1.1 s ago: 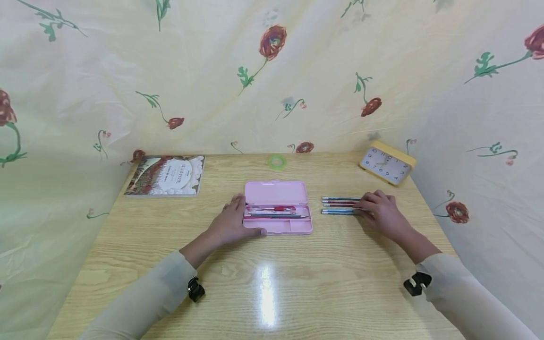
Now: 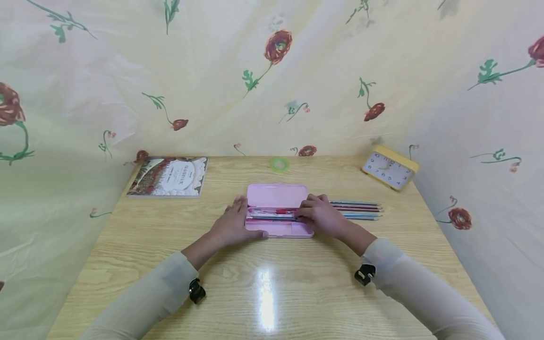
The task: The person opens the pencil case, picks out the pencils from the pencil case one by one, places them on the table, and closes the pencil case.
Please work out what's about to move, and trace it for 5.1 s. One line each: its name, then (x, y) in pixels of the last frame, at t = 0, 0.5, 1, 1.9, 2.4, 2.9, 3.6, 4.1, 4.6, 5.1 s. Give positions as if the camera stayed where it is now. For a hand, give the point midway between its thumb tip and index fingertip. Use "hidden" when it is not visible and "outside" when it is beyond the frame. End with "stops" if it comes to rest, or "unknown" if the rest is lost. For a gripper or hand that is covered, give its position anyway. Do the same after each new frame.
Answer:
teal striped pencil: (278, 218) (279, 217) (279, 214) (285, 210) (309, 205) (334, 206) (355, 220) stops
right hand: (307, 220) (304, 219) (302, 215) (309, 212) (331, 206) (361, 210) (382, 222) (382, 224) (381, 224) (362, 217)

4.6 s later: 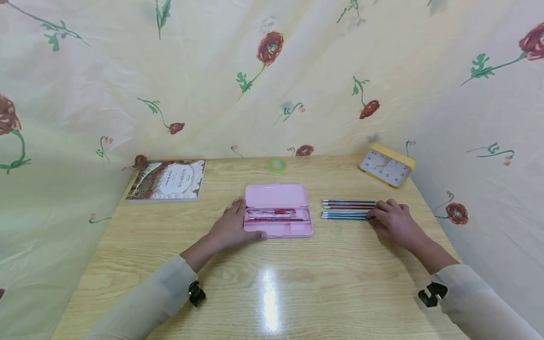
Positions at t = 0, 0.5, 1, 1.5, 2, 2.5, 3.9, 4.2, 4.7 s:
red striped pencil: (276, 220) (276, 220) (276, 220) (276, 220) (277, 217) (281, 209) (351, 222) stops
right hand: (379, 222) (360, 215) (312, 216) (305, 220) (304, 218) (310, 214) (378, 225) stops

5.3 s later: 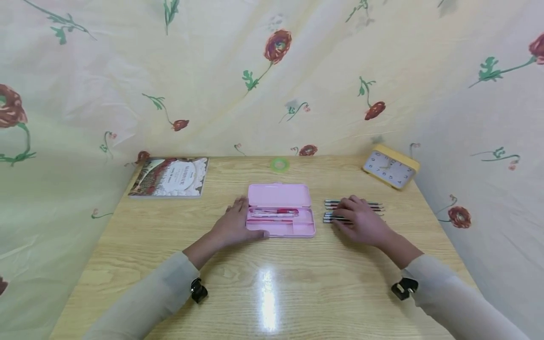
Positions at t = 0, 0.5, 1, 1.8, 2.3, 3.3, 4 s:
left hand: (265, 215) (265, 214) (266, 214) (264, 211) (263, 212) (276, 212) (277, 213)
right hand: (342, 221) (311, 228) (303, 199) (301, 185) (285, 211) (274, 222) (273, 222)

